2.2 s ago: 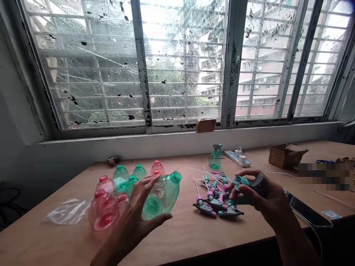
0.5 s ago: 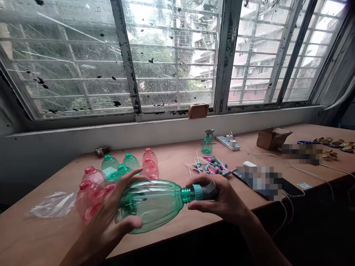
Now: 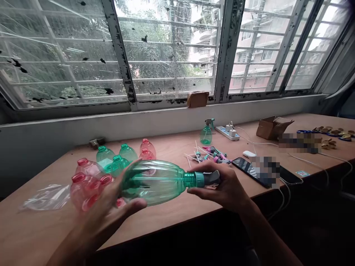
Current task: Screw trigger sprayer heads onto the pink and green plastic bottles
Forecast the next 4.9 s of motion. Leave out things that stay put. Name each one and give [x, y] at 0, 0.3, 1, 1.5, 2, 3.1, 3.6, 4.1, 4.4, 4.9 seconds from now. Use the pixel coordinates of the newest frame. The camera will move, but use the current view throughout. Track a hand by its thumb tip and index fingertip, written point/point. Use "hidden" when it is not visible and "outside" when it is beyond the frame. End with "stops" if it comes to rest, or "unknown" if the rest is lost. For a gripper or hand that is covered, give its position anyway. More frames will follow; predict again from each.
green translucent plastic bottle: [155, 183] [152, 179] [159, 178] [159, 178] [158, 185] [178, 169] [179, 168] [174, 170] [162, 182] [166, 179]
gray and teal trigger sprayer head: [209, 179] [209, 177] [210, 178] [211, 176] [214, 178] [233, 170] [233, 169] [230, 171] [219, 180] [225, 175]
left hand: [143, 192]/[143, 162] [151, 202]/[128, 152] [145, 200]/[127, 156] [145, 199]/[128, 157] [136, 212]/[123, 162] unknown
right hand: [184, 195]/[187, 178] [183, 192]/[187, 176] [186, 191]/[190, 178] [186, 188]/[191, 176] [187, 190]/[192, 178] [205, 176]/[207, 167] [206, 174]/[209, 165] [202, 179]/[205, 168] [191, 190]/[195, 178] [197, 186]/[200, 173]

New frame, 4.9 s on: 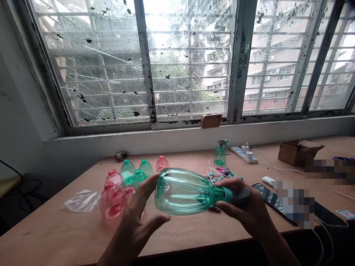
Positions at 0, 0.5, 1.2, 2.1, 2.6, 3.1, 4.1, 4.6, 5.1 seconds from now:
gray and teal trigger sprayer head: [238, 196] [235, 199] [234, 199] stops
left hand: [166, 208]/[159, 174] [165, 214]/[157, 173] [158, 220]/[150, 178] [164, 210]/[157, 173] [167, 213]/[159, 173] [168, 220]/[158, 174] [166, 220]/[156, 176] stops
right hand: [211, 203]/[214, 191] [209, 207]/[212, 194] [209, 209]/[211, 195] [207, 206]/[209, 195] [207, 205]/[210, 193] [210, 209]/[210, 195] [207, 208]/[209, 195] [209, 212]/[209, 195] [209, 210]/[210, 194]

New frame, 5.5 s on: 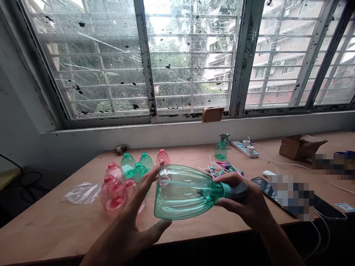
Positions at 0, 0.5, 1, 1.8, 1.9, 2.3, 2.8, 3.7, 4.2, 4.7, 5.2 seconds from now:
left hand: [167, 217]/[156, 168] [165, 222]/[155, 171] [163, 216]/[155, 170] [163, 211]/[154, 170] [163, 213]/[154, 169] [164, 210]/[155, 169] [165, 211]/[155, 168] [163, 213]/[153, 169] [166, 217]/[155, 169] [166, 211]/[157, 167] [165, 204]/[159, 168]

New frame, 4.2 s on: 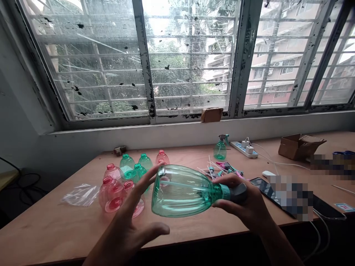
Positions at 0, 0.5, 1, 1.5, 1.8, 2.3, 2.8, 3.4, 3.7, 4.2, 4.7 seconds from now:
left hand: [166, 219]/[154, 170] [166, 212]/[156, 168] [164, 206]/[158, 169] [164, 206]/[160, 170] [167, 209]/[158, 167] [165, 206]/[158, 167] [167, 208]/[157, 168] [166, 204]/[158, 168] [168, 204]/[156, 166] [163, 206]/[159, 171] [170, 212]/[159, 168]

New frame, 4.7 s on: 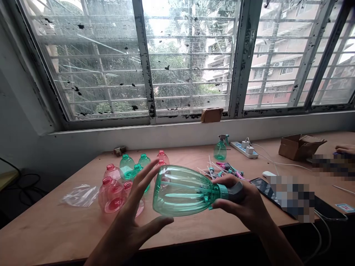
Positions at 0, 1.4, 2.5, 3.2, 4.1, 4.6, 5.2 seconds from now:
green translucent plastic bottle: [184, 191] [166, 199] [155, 202] [192, 152] [200, 151] stops
gray and teal trigger sprayer head: hidden hidden hidden [206, 131] [206, 136] stops
pink translucent plastic bottle: hidden hidden hidden [161, 174] [161, 174] [163, 171] [185, 193]
left hand: [169, 213]/[159, 169] [161, 184]/[162, 173] [148, 184]/[154, 176] [182, 182]/[173, 167] [170, 178]/[164, 164] [171, 170]/[166, 162] [190, 201]/[185, 183]
right hand: [208, 201]/[209, 189] [193, 207]/[195, 197] [207, 185]/[195, 195] [190, 158]/[201, 143] unknown

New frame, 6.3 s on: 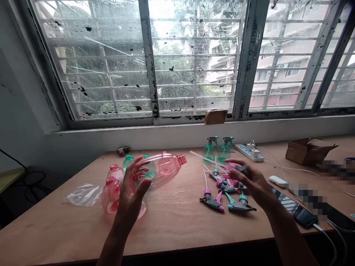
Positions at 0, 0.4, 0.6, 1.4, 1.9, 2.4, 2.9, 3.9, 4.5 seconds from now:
pink translucent plastic bottle: [159, 171] [169, 180] [179, 187] [179, 191] [181, 188] [181, 187] [185, 191] stops
gray and pink trigger sprayer head: [239, 172] [246, 181] [229, 187] [228, 191] [229, 191] [229, 192] [236, 195] [244, 195] [241, 194]
left hand: [148, 174]/[144, 158] [153, 180]/[153, 161] [167, 189]/[164, 164] [165, 200]/[162, 165] [171, 211]/[156, 167] [169, 209]/[156, 168] [171, 212]/[159, 167] [169, 212]/[158, 169] [171, 219]/[154, 170]
right hand: [229, 169]/[221, 163] [232, 180]/[225, 177] [218, 183]/[212, 181] [204, 196]/[208, 187] [205, 195]/[208, 189] [205, 195]/[207, 188] [210, 197]/[213, 188] [216, 198]/[218, 189] [214, 199]/[217, 187]

